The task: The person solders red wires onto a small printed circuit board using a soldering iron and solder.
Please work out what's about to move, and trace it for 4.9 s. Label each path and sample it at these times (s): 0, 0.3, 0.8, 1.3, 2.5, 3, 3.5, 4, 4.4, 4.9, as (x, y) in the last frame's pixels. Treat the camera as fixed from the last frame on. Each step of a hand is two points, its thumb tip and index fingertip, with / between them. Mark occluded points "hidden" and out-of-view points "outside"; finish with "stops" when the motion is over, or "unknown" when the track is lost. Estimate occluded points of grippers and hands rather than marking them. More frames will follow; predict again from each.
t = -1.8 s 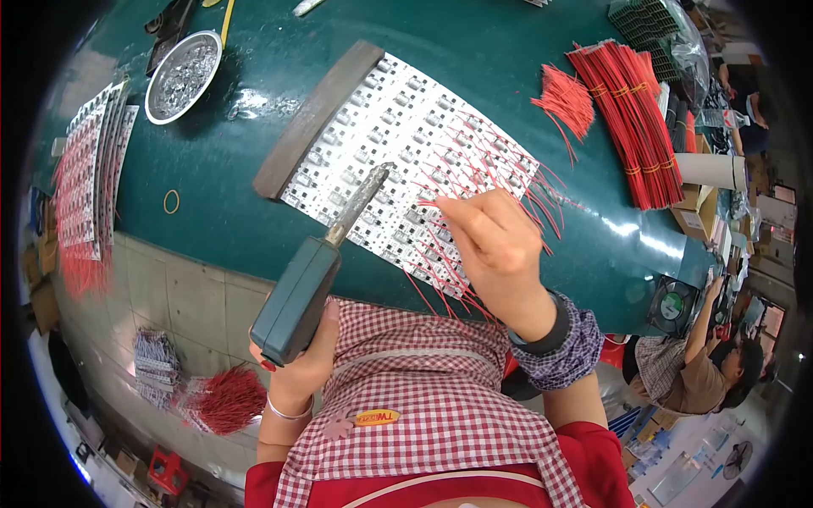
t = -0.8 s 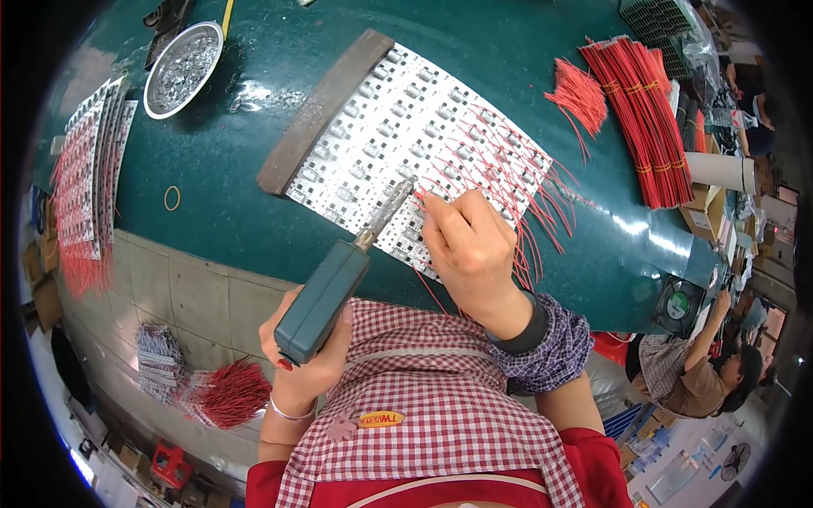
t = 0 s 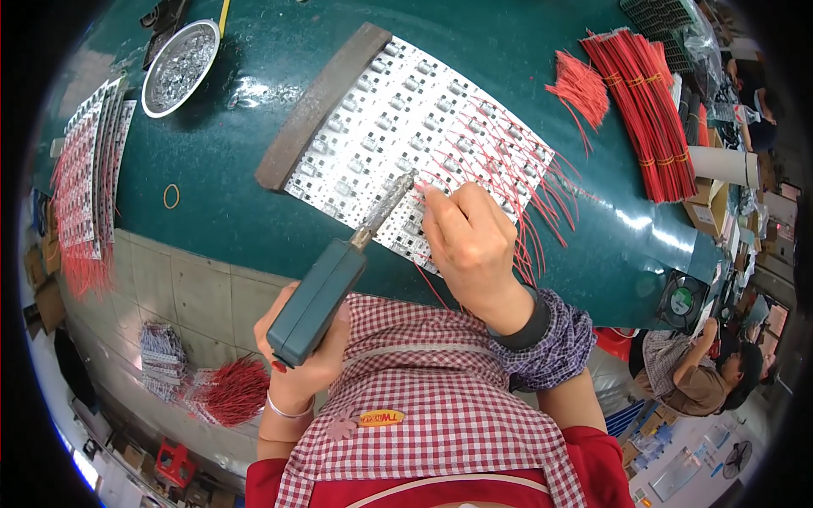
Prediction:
dark green soldering gun: (319, 296) (315, 301) (305, 301) (318, 307) (309, 317) (318, 315) (319, 313) (304, 326) (296, 322) (305, 327)
small bunch of short red wires: (419, 188) (419, 189) (437, 217) (413, 201) (410, 207) (411, 207) (414, 209) (417, 212) (456, 251) (409, 219)
left hand: (337, 312)/(331, 293) (337, 316)/(326, 291) (333, 313)/(320, 294) (336, 322)/(327, 302) (331, 328)/(320, 306) (334, 328)/(326, 309) (334, 330)/(326, 315) (331, 332)/(317, 311) (328, 330)/(313, 311) (328, 335)/(317, 317)
right hand: (433, 204)/(431, 190) (436, 208)/(435, 194) (457, 237)/(452, 217) (432, 212)/(428, 200) (429, 223)/(420, 209) (422, 226)/(419, 213) unknown

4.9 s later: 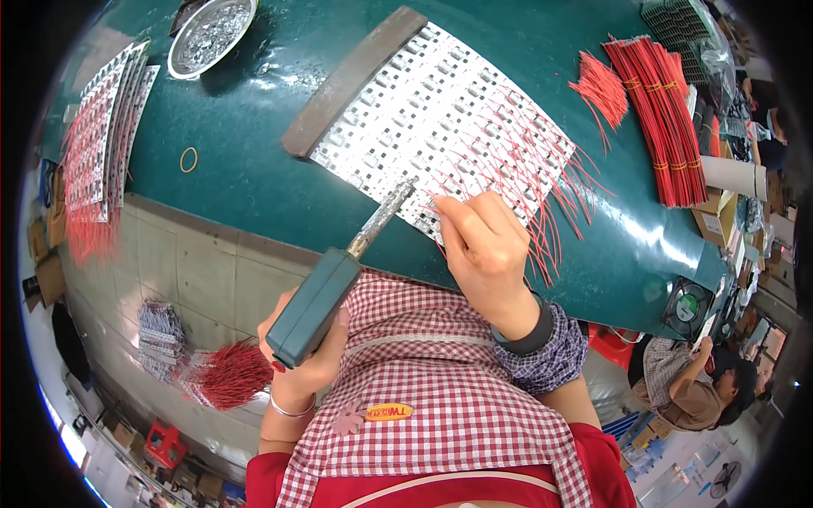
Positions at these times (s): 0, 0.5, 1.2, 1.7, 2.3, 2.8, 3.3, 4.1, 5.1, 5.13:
dark green soldering gun: (316, 302) (327, 302) (314, 314) (311, 309) (323, 302) (305, 316) (299, 314) (315, 318) (311, 326) (307, 328)
small bunch of short red wires: (433, 198) (431, 196) (433, 197) (440, 224) (426, 207) (424, 210) (436, 205) (416, 211) stops
left hand: (340, 313)/(330, 293) (342, 316)/(334, 301) (339, 323)/(327, 301) (335, 318)/(323, 296) (339, 317)/(331, 301) (332, 325)/(322, 304) (329, 324)/(315, 305) (335, 329)/(327, 314) (334, 333)/(327, 321) (333, 334)/(326, 321)
right hand: (446, 213)/(443, 201) (447, 213)/(445, 198) (450, 217)/(448, 204) (451, 243)/(451, 227) (434, 221)/(430, 209) (433, 223)/(430, 211) (446, 235)/(437, 202) (435, 228)/(430, 216) stops

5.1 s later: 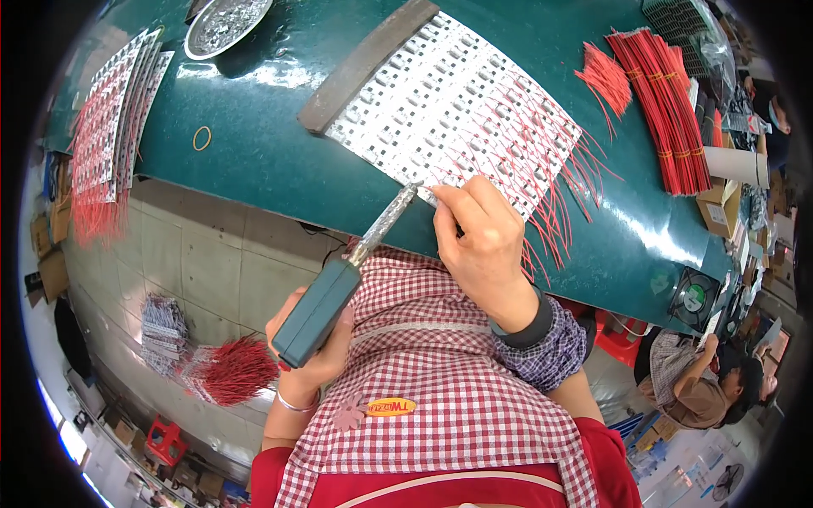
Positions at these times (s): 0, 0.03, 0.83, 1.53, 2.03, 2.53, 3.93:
dark green soldering gun: (319, 307) (315, 310) (303, 288) (310, 298) (323, 302) (326, 301) (303, 310)
short red wire: hidden hidden (594, 96) (433, 206) (422, 201) stops
left hand: (343, 316)/(336, 303) (342, 316)/(334, 303) (333, 297)/(323, 276) (340, 307)/(326, 288) (342, 313)/(334, 299) (341, 315)/(335, 305) (334, 314)/(322, 298)
right hand: (444, 206)/(442, 191) (444, 206)/(441, 191) (594, 101)/(598, 102) (449, 212)/(454, 210) (433, 212)/(438, 219) stops

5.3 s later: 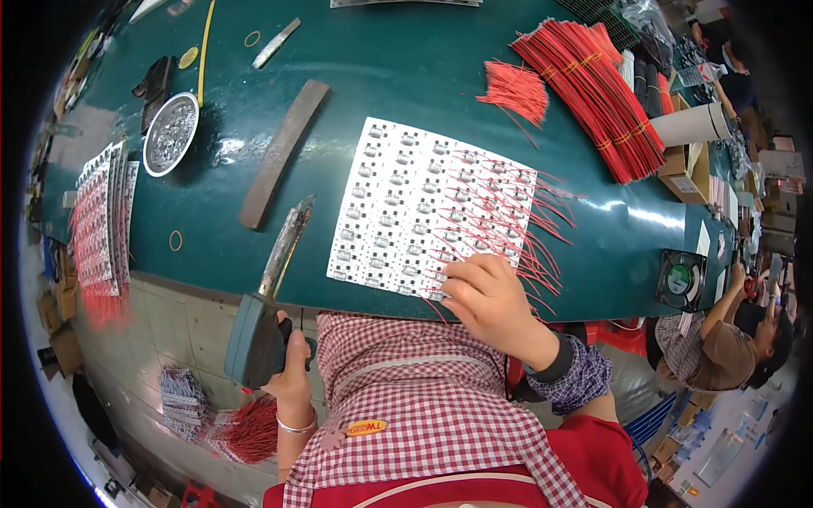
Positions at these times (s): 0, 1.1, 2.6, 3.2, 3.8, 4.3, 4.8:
dark green soldering gun: (255, 334) (157, 308) (274, 275) (341, 246) (354, 238) (343, 253) (342, 253)
small bunch of short red wires: hidden (508, 81) (443, 144) (432, 154) stops
left hand: (294, 333)/(270, 313) (200, 305)/(181, 288) (322, 291)/(295, 257) (371, 266)/(358, 252) (374, 256)/(367, 245) (369, 264)/(361, 246) (367, 266)/(356, 246)
right hand: (449, 300)/(446, 286) (521, 89)/(515, 74) (467, 150)/(451, 138) (458, 157)/(439, 145) (456, 155)/(439, 146) (456, 155)/(438, 148) (453, 165)/(441, 152)

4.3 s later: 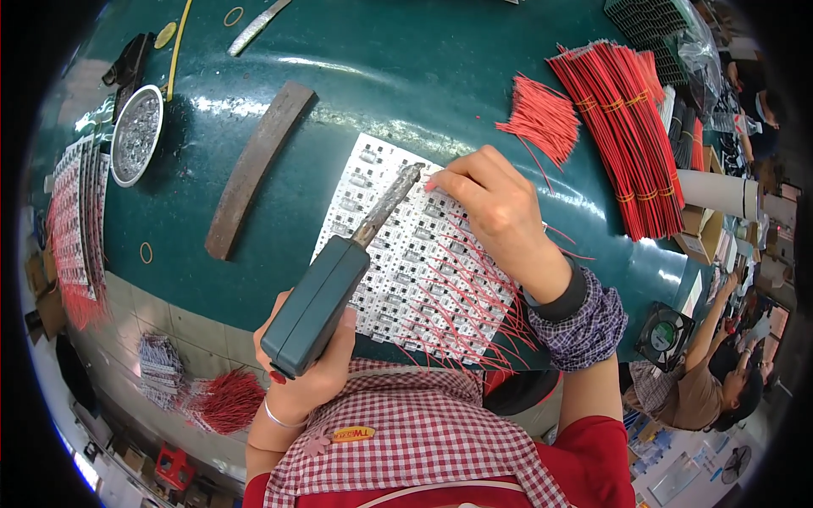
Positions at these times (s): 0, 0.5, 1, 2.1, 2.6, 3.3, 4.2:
dark green soldering gun: (318, 300) (316, 299) (329, 293) (322, 299) (335, 288) (318, 301) (322, 310)
small bunch of short red wires: (429, 185) (428, 193) (422, 192) (420, 192) (420, 191) (420, 191) (420, 203)
left hand: (345, 312)/(338, 295) (343, 313)/(332, 293) (346, 313)/(340, 297) (341, 316)/(335, 298) (348, 307)/(343, 294) (343, 312)/(335, 294) (340, 326)/(333, 311)
right hand: (460, 190)/(439, 182) (454, 204)/(442, 192) (443, 204)/(435, 194) (442, 217)/(437, 193) (441, 210)/(434, 187) (439, 209)/(434, 191) (451, 218)/(433, 200)

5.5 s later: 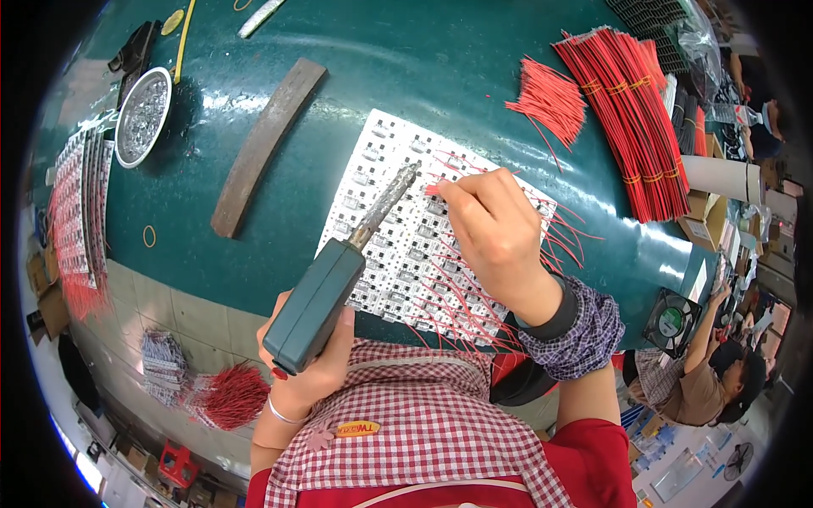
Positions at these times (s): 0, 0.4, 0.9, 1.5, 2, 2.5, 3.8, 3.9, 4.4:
dark green soldering gun: (316, 300) (325, 298) (334, 293) (322, 301) (316, 308) (323, 309) (318, 319) (320, 319) (328, 313)
small bunch of short red wires: (432, 190) (425, 192) (426, 192) (425, 192) (424, 199) (423, 202) (419, 213) (416, 211) hidden
left hand: (343, 312)/(334, 294) (345, 313)/(338, 294) (350, 310)/(343, 296) (344, 314)/(338, 299) (339, 321)/(332, 302) (342, 325)/(335, 310) (339, 330)/(329, 313) (339, 330)/(330, 313) (341, 328)/(335, 320)
right hand: (452, 206)/(449, 191) (447, 206)/(437, 192) (444, 204)/(437, 192) (446, 206)/(436, 192) (449, 221)/(443, 199) (444, 220)/(438, 202) (440, 237)/(433, 214) (438, 237)/(428, 216) unknown

